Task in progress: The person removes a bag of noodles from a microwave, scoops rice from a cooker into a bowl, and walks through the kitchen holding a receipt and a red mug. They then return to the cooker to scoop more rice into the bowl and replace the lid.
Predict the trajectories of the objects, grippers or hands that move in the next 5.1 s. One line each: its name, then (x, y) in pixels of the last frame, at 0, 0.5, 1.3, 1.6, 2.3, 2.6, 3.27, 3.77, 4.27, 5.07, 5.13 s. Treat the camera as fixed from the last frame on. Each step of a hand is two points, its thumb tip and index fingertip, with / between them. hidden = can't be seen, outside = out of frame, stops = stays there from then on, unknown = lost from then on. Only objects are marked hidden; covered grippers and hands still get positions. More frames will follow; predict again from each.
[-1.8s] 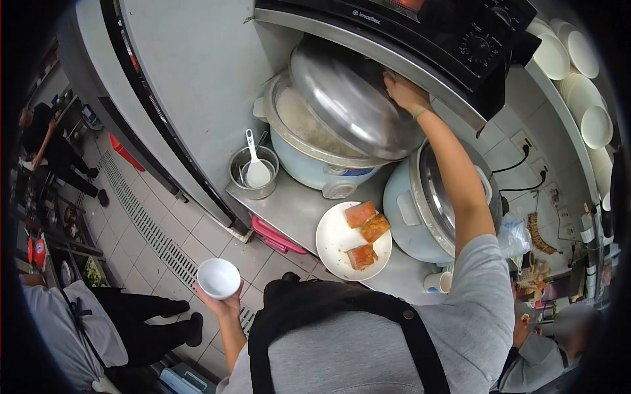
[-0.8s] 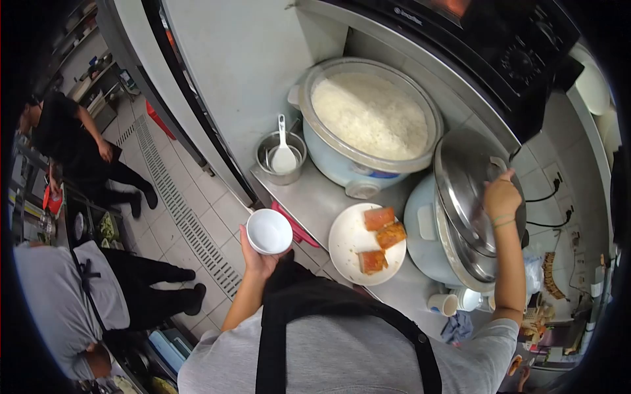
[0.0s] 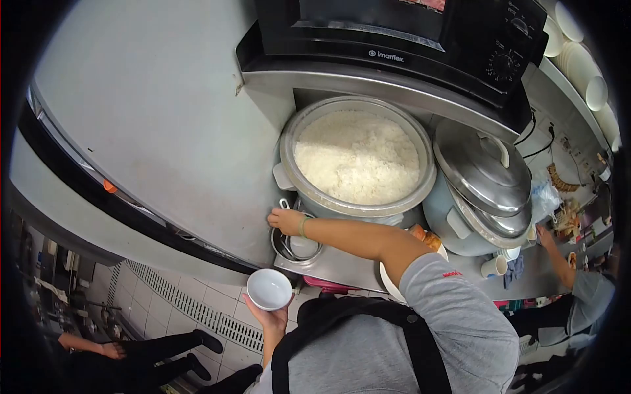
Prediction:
small white bowl: (269, 290) (286, 282) (320, 257) (329, 253) (297, 278) (284, 287) (274, 281) (281, 278) (278, 276) (318, 262) (320, 262)
white rice paddle: (296, 236) (293, 190) (393, 167) stops
black microwave door: (375, 20) (375, 20) (367, 8) outside (174, 67) stops
clear bags of yellow noodles: hidden hidden hidden (357, 19) (357, 19) (366, 10) (374, 7) (363, 1) (403, 28) (558, 219) (558, 222)
left hand: (240, 296)/(260, 278) (256, 287)/(277, 268) (285, 257)/(312, 242) (296, 248)/(324, 235) (263, 283)/(288, 264) (254, 294)/(274, 274) (243, 288)/(264, 268) (248, 281)/(272, 265) (245, 278)/(270, 261) (284, 252)/(317, 244) (287, 252)/(319, 244)
right hand: (286, 229)/(286, 225) (324, 196)/(320, 188) (453, 130)/(493, 105) (416, 169)/(466, 120) outside outside outside outside outside (598, 189)/(604, 182) (598, 198)/(604, 189)

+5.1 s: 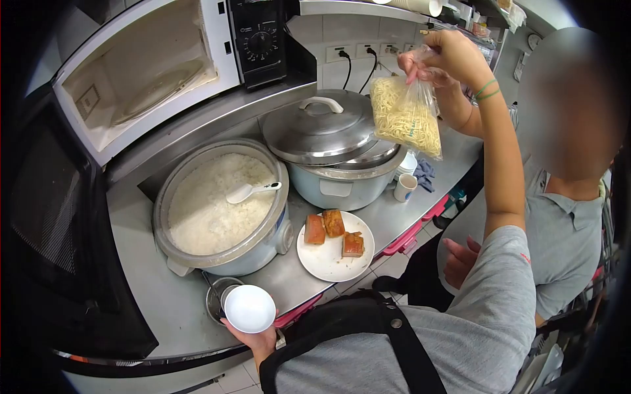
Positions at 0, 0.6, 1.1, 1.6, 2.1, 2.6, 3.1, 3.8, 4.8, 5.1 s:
small white bowl: (249, 308) (255, 303) (251, 304) (233, 314) (241, 348) (237, 351) (230, 350) (224, 321) (208, 206) (191, 217)
white rice paddle: (248, 191) (248, 191) (248, 191) (248, 191) (241, 193) (229, 179) (211, 178) (247, 191) (209, 180) (209, 200)
clear bags of yellow noodles: (405, 112) (475, 151) (475, 151) hidden hidden hidden hidden hidden hidden hidden
left hand: (219, 320)/(237, 295) (223, 312)/(241, 287) (226, 311)/(231, 291) (222, 355)/(228, 329) (222, 373)/(224, 341) (221, 376)/(221, 342) (215, 377)/(212, 342) (201, 343)/(208, 314) (177, 209)/(195, 198) (165, 233)/(180, 209)
right hand: (429, 60)/(431, 47) (517, 302)/(513, 304) (308, 185)/(297, 189) (188, 376)/(114, 319) (256, 190)/(257, 188) (243, 172)/(245, 171) (217, 169)/(220, 168) (251, 184)/(258, 180) (238, 177)/(233, 174) (246, 185)/(228, 180)

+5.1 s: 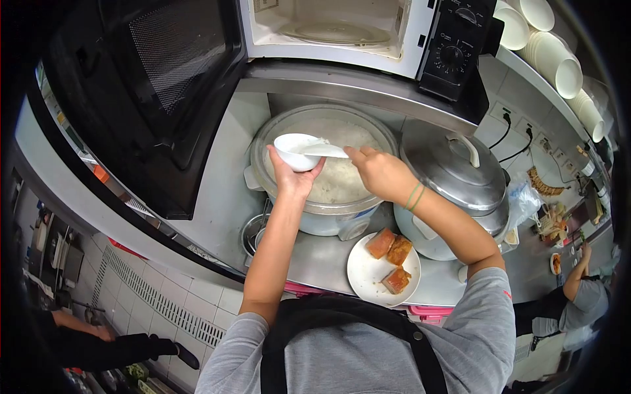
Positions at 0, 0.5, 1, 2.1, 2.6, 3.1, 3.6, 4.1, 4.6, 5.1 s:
small white bowl: (298, 152) (259, 157) (263, 207) (237, 220) (229, 234) (232, 238) (260, 192) (322, 146) (299, 145) (289, 149)
white rice paddle: (325, 151) (368, 172) (368, 172) (368, 172) (358, 169) (324, 162) (336, 185) (335, 135) (348, 163) (342, 190)
black microwave door: (158, 74) (158, 74) (307, 33) (320, 25) (326, 24) stops
left hand: (267, 146)/(294, 139) (228, 160)/(253, 145) (229, 208)/(258, 189) (205, 225)/(234, 204) (199, 240)/(229, 218) (204, 242)/(234, 222) (227, 188)/(255, 178) (299, 132)/(305, 137) (276, 132)/(294, 135) (263, 134)/(285, 137)
right hand: (365, 164)/(353, 148) (250, 215)/(214, 210) (323, 175)/(330, 168) (339, 99)/(351, 56) (375, 169)/(380, 167) (337, 165)/(351, 165) (342, 185)/(357, 187) (349, 153)/(358, 152) (364, 162)/(373, 162) (355, 187)/(370, 189)

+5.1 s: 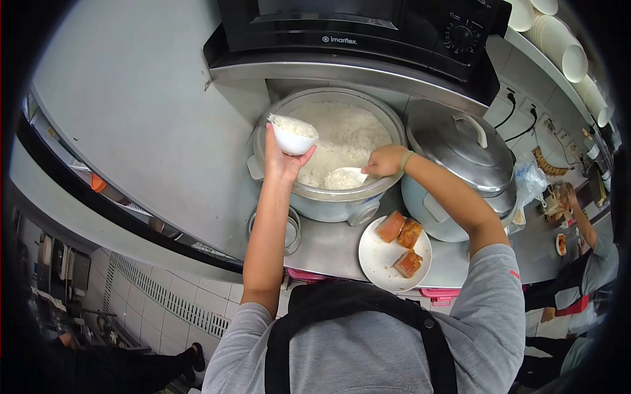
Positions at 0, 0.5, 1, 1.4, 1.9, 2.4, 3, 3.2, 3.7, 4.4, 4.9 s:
small white bowl: (294, 136) (318, 135) (317, 128) (315, 126) (319, 128) (303, 125) (320, 134) (319, 135) (321, 134) (320, 138) (320, 145)
white rice paddle: (351, 175) (344, 115) (367, 106) (355, 131) (342, 128) (354, 135) (340, 107) (336, 120) (336, 125) (341, 114) (333, 127)
left hand: (266, 122)/(289, 124) (293, 120)/(313, 123) (292, 118)/(313, 114) (293, 117)/(306, 110) (300, 121)/(312, 113) (282, 120)/(294, 110) (302, 124)/(314, 117) (298, 127)/(312, 118) (297, 127)/(318, 120) (295, 128)/(320, 124) (293, 129)/(319, 127)
right hand: (364, 171)/(379, 173) (366, 128)/(376, 132) (379, 137)/(383, 138) (370, 155)/(372, 140) (349, 158)/(350, 142) (377, 162)/(375, 142) (372, 133)/(365, 113) (368, 142)/(358, 125) (358, 148)/(354, 137) (368, 136)/(360, 124) (364, 147)/(358, 130)

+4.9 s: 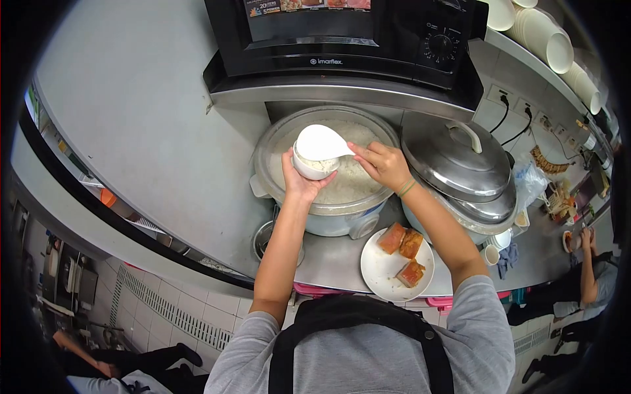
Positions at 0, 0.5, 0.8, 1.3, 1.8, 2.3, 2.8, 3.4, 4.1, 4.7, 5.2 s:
small white bowl: (315, 162) (313, 163) (305, 154) (309, 152) (314, 154) (313, 154) (316, 175) (318, 167) (291, 170) (268, 188) (305, 186)
white rice paddle: (325, 144) (327, 149) (349, 148) (343, 138) (352, 142) (349, 149) (314, 156) (350, 154) (340, 152) (348, 187) (318, 148)
left hand: (289, 148)/(314, 145) (288, 149)/(323, 148) (275, 156)/(302, 142) (280, 158)/(303, 141) (287, 155)/(316, 140) (284, 165)/(303, 146) (292, 161)/(311, 148) (287, 167)/(316, 154) (259, 181)/(279, 161) (234, 189)/(263, 177) (272, 176)/(302, 173)
right hand: (356, 161)/(349, 146) (359, 165)/(352, 149) (361, 169)/(355, 161) (349, 182)/(351, 162) (358, 178)/(354, 163) (350, 187)/(351, 168) (365, 176)/(353, 153) (385, 182)/(376, 160) (370, 165)/(371, 161) (361, 176)/(372, 178) (348, 160)/(360, 155)

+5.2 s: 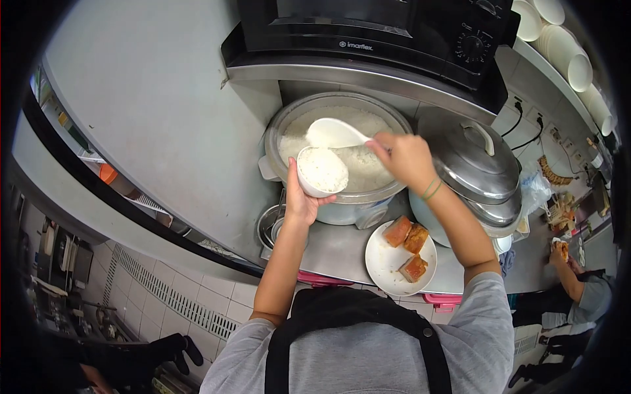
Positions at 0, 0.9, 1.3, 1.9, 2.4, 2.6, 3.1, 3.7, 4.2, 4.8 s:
small white bowl: (321, 171) (328, 175) (327, 180) (324, 175) (336, 190) (337, 190) (347, 189) (340, 176) (324, 167) (294, 181)
white rice paddle: (339, 134) (352, 122) (341, 158) (354, 137) (349, 145) (347, 145) (356, 146) (355, 157) (377, 143) (415, 119)
left hand: (288, 159)/(318, 158) (298, 153)/(328, 157) (299, 157)/(330, 163) (295, 156)/(326, 159) (299, 159)/(342, 170) (297, 160)/(344, 170) (310, 156)/(352, 170) (298, 154)/(345, 161) (287, 171)/(319, 155) (260, 195)/(280, 170)
right hand: (370, 148)/(381, 145) (382, 149)/(380, 141) (376, 170)/(371, 160) (377, 171)/(374, 156) (383, 147)/(382, 148) (380, 153)/(380, 152) (389, 150)/(391, 149) (391, 168)/(391, 165) (384, 182)/(378, 174) (442, 143)/(443, 138)

